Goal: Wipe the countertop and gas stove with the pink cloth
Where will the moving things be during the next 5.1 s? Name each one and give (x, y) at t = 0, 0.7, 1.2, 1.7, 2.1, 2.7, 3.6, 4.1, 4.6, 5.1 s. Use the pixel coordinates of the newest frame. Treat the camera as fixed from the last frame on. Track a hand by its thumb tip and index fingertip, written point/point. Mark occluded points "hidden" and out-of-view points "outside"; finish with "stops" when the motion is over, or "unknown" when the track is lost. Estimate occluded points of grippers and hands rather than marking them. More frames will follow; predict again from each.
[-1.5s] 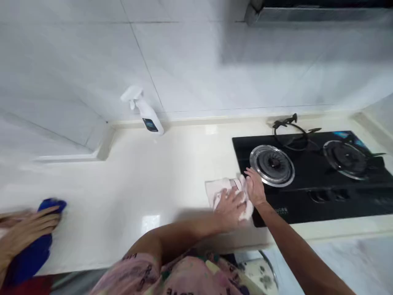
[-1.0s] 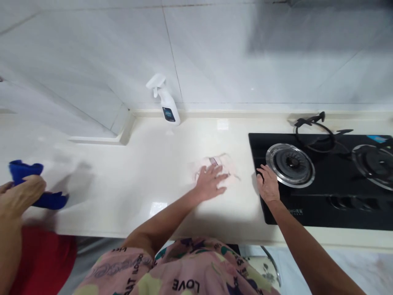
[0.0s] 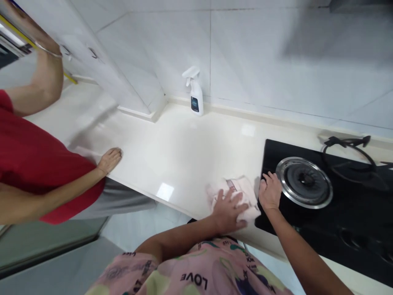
pink cloth: (234, 199) (226, 216) (152, 184) (197, 201) (242, 223) (166, 190) (219, 176) (226, 166) (212, 185) (196, 167)
left hand: (245, 223)/(247, 205) (223, 243)/(234, 231) (153, 204)/(161, 191) (192, 226)/(207, 215) (244, 246)/(258, 248) (162, 204)/(172, 199) (224, 197)/(229, 182) (236, 186)/(239, 173) (187, 180)/(192, 171) (176, 171)/(175, 161)
right hand: (263, 181)/(262, 175) (258, 189)/(262, 178) (262, 190)/(264, 180) (265, 188)/(265, 179) (267, 187)/(265, 179) (265, 190)/(265, 181) (266, 189)/(264, 180) (265, 189)/(263, 181) (220, 194)/(218, 180) (187, 178)/(187, 169)

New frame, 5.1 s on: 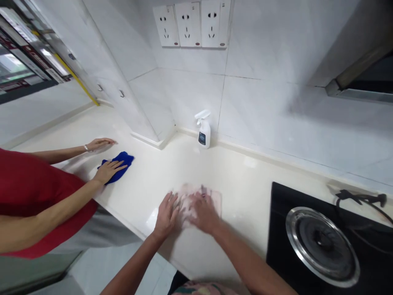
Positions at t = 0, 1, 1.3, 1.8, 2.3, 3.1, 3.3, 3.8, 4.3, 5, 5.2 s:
pink cloth: (198, 205) (240, 161) (258, 171) (297, 183) (266, 172) (309, 190) (280, 186) (258, 209) (254, 186) (254, 294) outside
left hand: (177, 208)/(178, 196) (189, 204)/(189, 192) (189, 204)/(189, 192) (189, 203)/(188, 192) (189, 203)/(188, 191) (190, 202)/(189, 191) (190, 203)/(189, 191) stops
right hand: (187, 218)/(189, 205) (229, 167)/(231, 160) (246, 174)/(250, 169) (294, 176)/(303, 175) (255, 171)/(260, 167) (300, 183)/(309, 184) (269, 182)/(274, 179) (257, 214)/(257, 204) (238, 189)/(241, 180) outside outside

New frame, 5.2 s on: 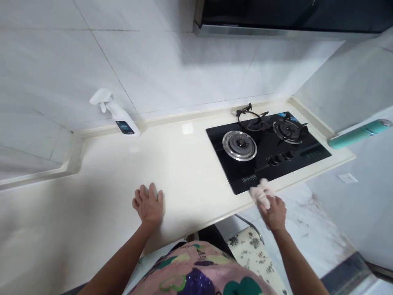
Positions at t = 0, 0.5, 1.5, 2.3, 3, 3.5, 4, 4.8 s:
pink cloth: (262, 194) (251, 170) (272, 186) (260, 162) (255, 138) (254, 162) (219, 142) (216, 134)
left hand: (159, 192)/(152, 185) (159, 192)/(152, 185) (160, 190)/(152, 183) (156, 192)/(149, 185) (173, 170)/(165, 166) stops
right hand: (261, 202)/(264, 197) (243, 166)/(247, 163) (269, 190)/(273, 186) (254, 160)/(258, 156) (248, 133)/(252, 132) (244, 163)/(246, 158) (210, 141)/(212, 136) (208, 134)/(210, 129)

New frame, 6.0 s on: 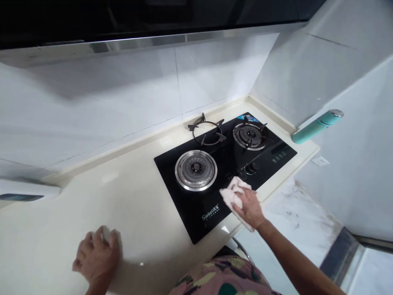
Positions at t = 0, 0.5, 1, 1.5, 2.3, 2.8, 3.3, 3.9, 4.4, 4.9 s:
pink cloth: (236, 197) (259, 187) (245, 197) (256, 189) (245, 155) (232, 158) (235, 154) (238, 154) (241, 155) (243, 156)
left hand: (112, 231)/(103, 228) (111, 230)/(101, 229) (113, 229)/(103, 226) (140, 221)/(135, 214) (152, 220)/(146, 212) stops
right hand: (232, 204)/(232, 195) (255, 184)/(262, 181) (242, 194)/(246, 189) (251, 184)/(254, 178) (240, 153)/(236, 148) (230, 164)/(223, 158) (237, 160)/(229, 153) (246, 160)/(235, 157) (245, 158)/(238, 151) (248, 159)/(240, 155)

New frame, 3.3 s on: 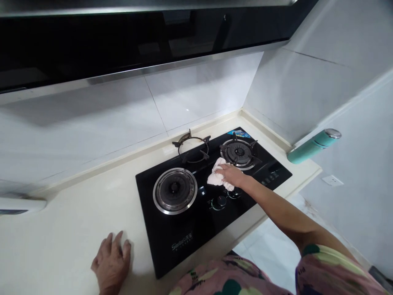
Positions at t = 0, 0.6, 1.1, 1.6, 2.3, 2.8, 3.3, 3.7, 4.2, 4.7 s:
pink cloth: (221, 175) (224, 175) (227, 176) (229, 177) (261, 202) (293, 180) (260, 197) (294, 247) (240, 197) (270, 189)
right hand: (223, 181)/(215, 173) (231, 182)/(220, 177) (230, 179)/(225, 171) (235, 180)/(226, 176) (261, 202)/(252, 194) (283, 172)/(282, 165) (253, 197)/(254, 189) (288, 243)/(283, 241) (239, 199)/(235, 187) (266, 188)/(265, 179)

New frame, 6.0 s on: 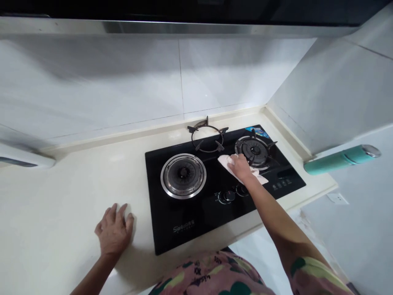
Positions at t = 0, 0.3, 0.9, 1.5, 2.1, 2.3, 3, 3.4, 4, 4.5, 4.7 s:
pink cloth: (238, 168) (236, 166) (220, 179) (215, 179) (235, 213) (271, 203) (175, 248) (194, 226) (223, 169) (178, 217) (163, 245)
right hand: (229, 163)/(230, 157) (224, 158)/(229, 156) (202, 181)/(204, 175) (201, 175)/(206, 171) (229, 213)/(234, 206) (268, 200)/(276, 199) (154, 263)/(161, 247) (185, 225)/(190, 218) (217, 166)/(226, 159) (168, 226)/(174, 211) (158, 261)/(157, 243)

